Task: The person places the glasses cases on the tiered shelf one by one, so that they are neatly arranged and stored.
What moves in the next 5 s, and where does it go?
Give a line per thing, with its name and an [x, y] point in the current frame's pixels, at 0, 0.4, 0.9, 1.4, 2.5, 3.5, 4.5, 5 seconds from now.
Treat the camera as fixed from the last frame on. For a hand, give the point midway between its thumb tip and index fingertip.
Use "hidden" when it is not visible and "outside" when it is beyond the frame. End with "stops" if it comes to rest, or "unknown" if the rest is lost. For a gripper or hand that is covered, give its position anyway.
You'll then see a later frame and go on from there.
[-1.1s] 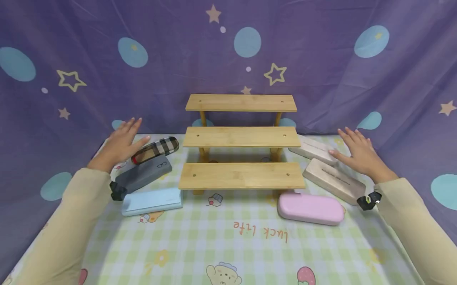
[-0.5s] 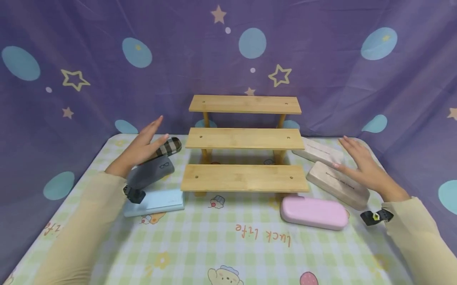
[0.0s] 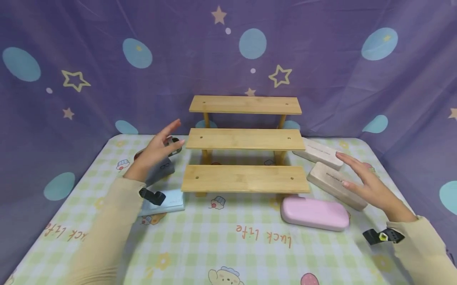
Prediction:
pink glasses case: [315, 213] [315, 213] [315, 213] [315, 213] [315, 211] [311, 218] [290, 178] [275, 143]
left hand: [176, 130] [181, 131] [183, 130] [188, 131] [192, 133] stops
right hand: [333, 168] [330, 188] [328, 204] [327, 210] [323, 213] [318, 216] [300, 176] [285, 142]

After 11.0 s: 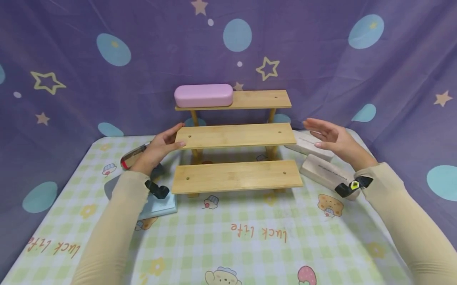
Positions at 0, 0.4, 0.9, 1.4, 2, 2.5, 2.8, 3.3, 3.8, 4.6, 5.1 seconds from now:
beige glasses case with lettering: [329, 176] [329, 176] [329, 176] [329, 176] [329, 176] [331, 175] [330, 175] [332, 175] [335, 175] [341, 145] [319, 122]
right hand: [305, 132] [320, 152] [334, 168] [344, 173] [342, 179] [339, 182] [339, 183] [340, 182] [345, 177] [352, 149] [330, 124]

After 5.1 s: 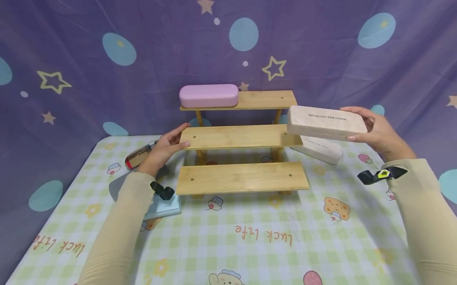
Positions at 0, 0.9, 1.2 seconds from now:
beige glasses case with lettering: [327, 123] [281, 95] [276, 92]
right hand: [338, 125] [290, 95] [285, 92]

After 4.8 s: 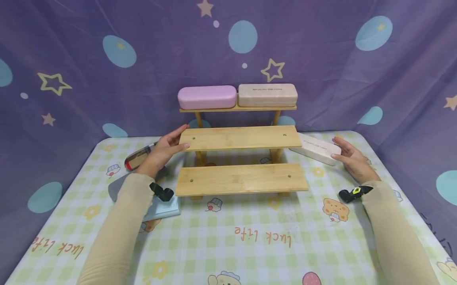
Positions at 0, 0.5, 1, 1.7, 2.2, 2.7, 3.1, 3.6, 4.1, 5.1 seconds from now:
white glasses case with lettering: [316, 149] [315, 148] [315, 148] [317, 150] [329, 148] [342, 141] [340, 135] [318, 127] [292, 126] [271, 127]
right hand: [328, 146] [323, 149] [321, 151] [323, 151] [335, 150] [350, 146] [349, 138] [327, 129] [300, 126] [279, 127]

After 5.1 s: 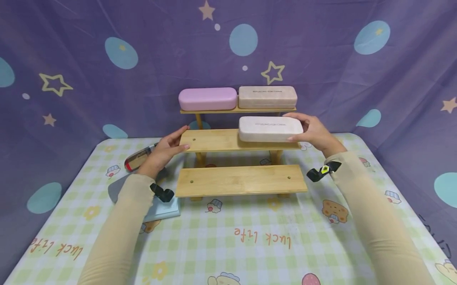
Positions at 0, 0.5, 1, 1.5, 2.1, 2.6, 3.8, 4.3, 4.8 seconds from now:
left hand: [183, 135] [183, 135] [183, 135] [183, 135] [183, 135] [183, 135] [145, 174] [130, 194] [122, 205]
right hand: [279, 128] [274, 130] [274, 131] [276, 131] [275, 131] [285, 132] [292, 167] [292, 174] [292, 175]

